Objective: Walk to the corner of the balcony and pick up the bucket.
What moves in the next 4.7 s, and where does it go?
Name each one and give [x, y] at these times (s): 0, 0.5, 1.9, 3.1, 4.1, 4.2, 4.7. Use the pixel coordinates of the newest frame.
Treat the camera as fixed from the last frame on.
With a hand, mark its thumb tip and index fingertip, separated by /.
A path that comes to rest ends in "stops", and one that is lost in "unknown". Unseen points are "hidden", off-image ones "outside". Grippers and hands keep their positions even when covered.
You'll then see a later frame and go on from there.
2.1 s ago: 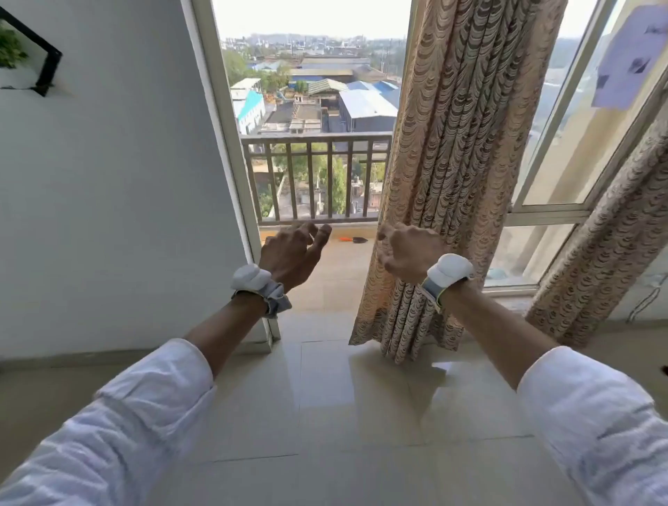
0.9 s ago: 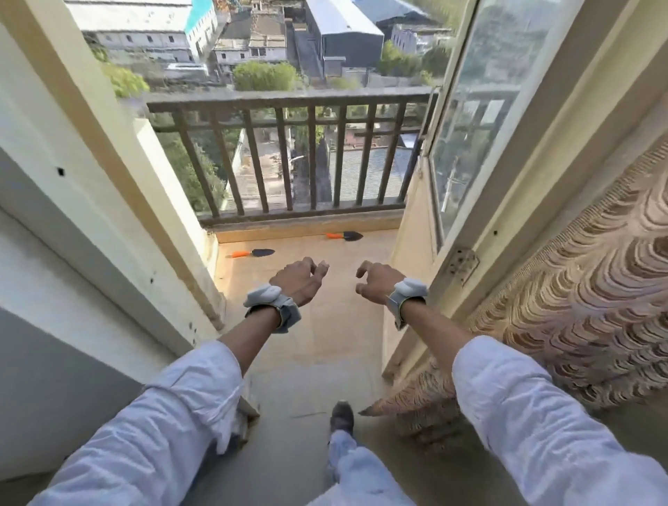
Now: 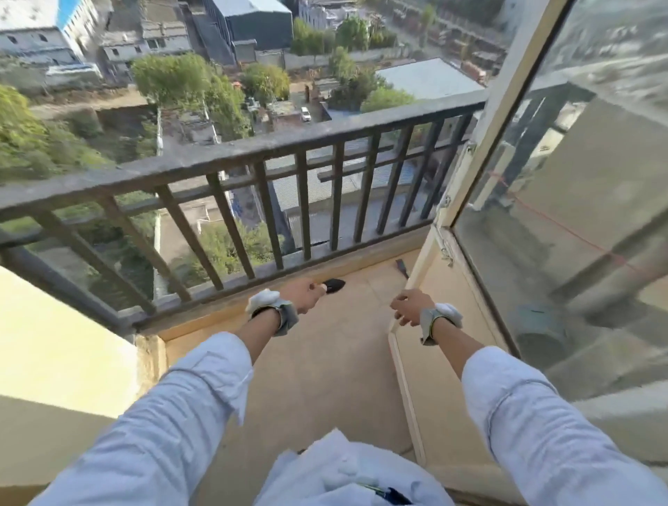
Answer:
teal plastic bucket: [541, 334] [541, 334] [541, 334] [541, 334] [526, 311] [524, 301] [498, 240]
left hand: [324, 281]/[315, 297] [353, 210]/[347, 215] [466, 161]/[463, 162] [565, 274]/[565, 278] [525, 290]/[528, 289] [521, 280]/[523, 278] [503, 220]/[501, 217]
right hand: [395, 303]/[396, 307] [388, 223]/[390, 226] [485, 180]/[491, 187] [568, 298]/[571, 307] [536, 295]/[536, 301] [532, 282]/[531, 290] [521, 217]/[516, 220]

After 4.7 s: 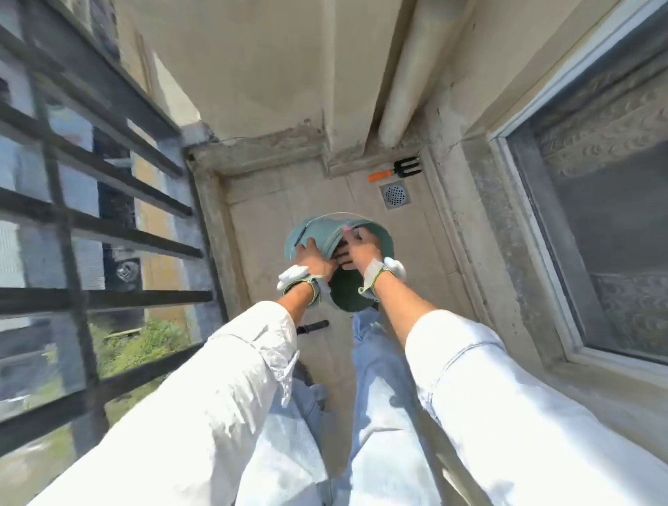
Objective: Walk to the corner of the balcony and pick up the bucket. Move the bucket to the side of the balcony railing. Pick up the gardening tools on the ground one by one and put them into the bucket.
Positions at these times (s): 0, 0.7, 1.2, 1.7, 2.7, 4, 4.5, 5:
teal plastic bucket: [340, 256] [278, 364] [275, 504] outside outside outside outside outside
left hand: [335, 266]/[314, 251] [203, 443]/[202, 432] outside outside outside outside unknown
right hand: [342, 233]/[342, 241] [274, 354]/[260, 334] outside outside outside outside outside outside

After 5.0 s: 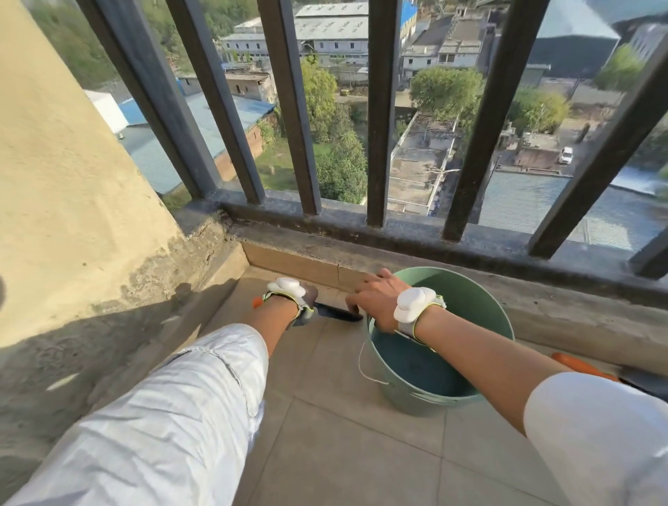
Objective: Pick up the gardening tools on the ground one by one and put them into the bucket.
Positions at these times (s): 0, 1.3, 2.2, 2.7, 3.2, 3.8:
teal plastic bucket: [434, 342] [429, 366] [434, 362] [428, 351] [419, 340] [424, 350]
narrow trowel with orange handle: [318, 310] [432, 310] [442, 351] stops
wide trowel with orange handle: [621, 379] [621, 379] [621, 379] [621, 379] [626, 388] [552, 346]
left hand: [304, 312]/[303, 308] [405, 279]/[427, 223] [445, 296]/[459, 256] [473, 331]/[497, 332] [481, 329]/[495, 338] [471, 315]/[498, 297]
right hand: [382, 312]/[359, 309] [415, 293]/[417, 295] [478, 274]/[474, 263] [546, 335]/[541, 324] [560, 362]/[557, 355] [541, 300]/[543, 281]

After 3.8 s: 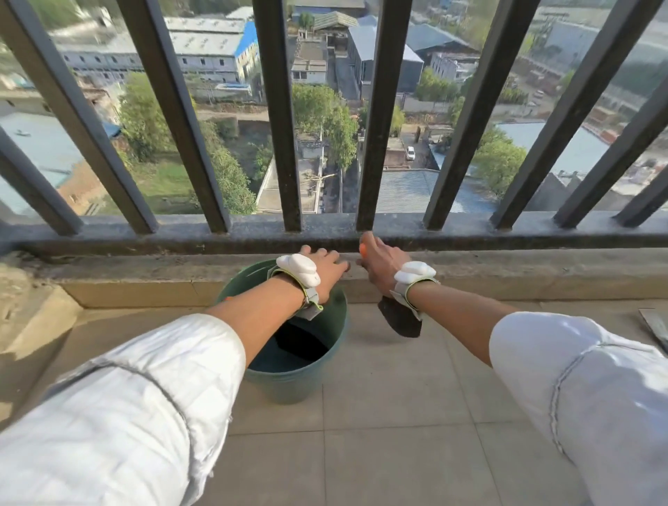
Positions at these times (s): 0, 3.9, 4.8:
teal plastic bucket: [286, 334] outside outside
wide trowel with orange handle: [390, 297] outside outside
left hand: [318, 289]/[338, 268] outside outside
right hand: [367, 261]/[366, 245] outside outside

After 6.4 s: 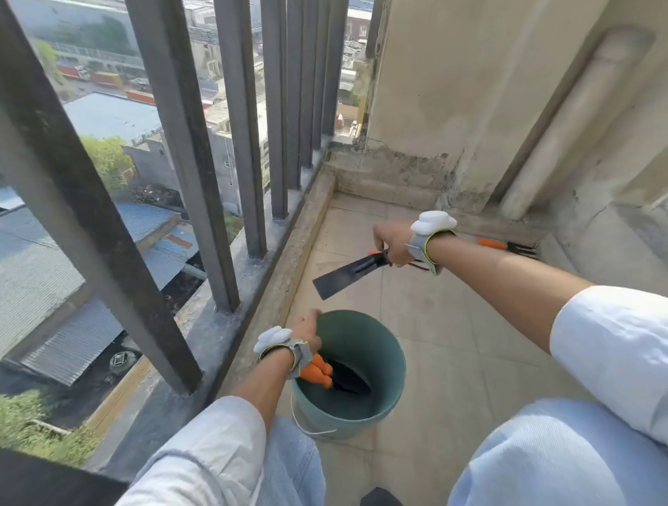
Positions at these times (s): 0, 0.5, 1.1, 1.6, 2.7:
teal plastic bucket: [347, 372] [347, 377] [350, 378] [360, 355] [465, 295]
black flat-bladed hand hoe: [358, 270] [368, 348] [348, 369] stops
left hand: [315, 346]/[317, 316] [318, 353]/[309, 309] [326, 376]/[309, 315] [329, 351]/[318, 304] [440, 281]/[469, 245]
right hand: [404, 257]/[392, 246] [366, 331]/[360, 330] [373, 335]/[348, 313] [397, 318]/[380, 302] [515, 293]/[511, 279]

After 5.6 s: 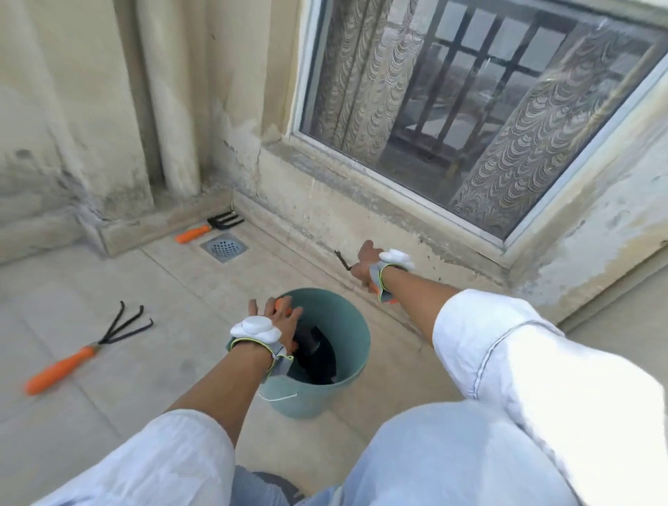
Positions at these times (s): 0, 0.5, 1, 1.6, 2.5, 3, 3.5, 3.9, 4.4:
teal plastic bucket: [313, 352] [314, 354] [309, 358] [271, 367] [14, 418] [17, 407] [17, 409] [14, 414] [20, 420]
thin weeder with orange handle: [365, 280] [333, 308] [303, 335] outside stops
three-pronged claw cultivator with orange handle: [96, 346] [96, 346] [96, 346] [96, 346] [96, 346] [96, 346] [54, 322] [10, 295] outside
left hand: [296, 346]/[300, 305] [281, 353]/[281, 300] [281, 342]/[261, 300] [222, 326]/[212, 319] outside outside outside outside outside

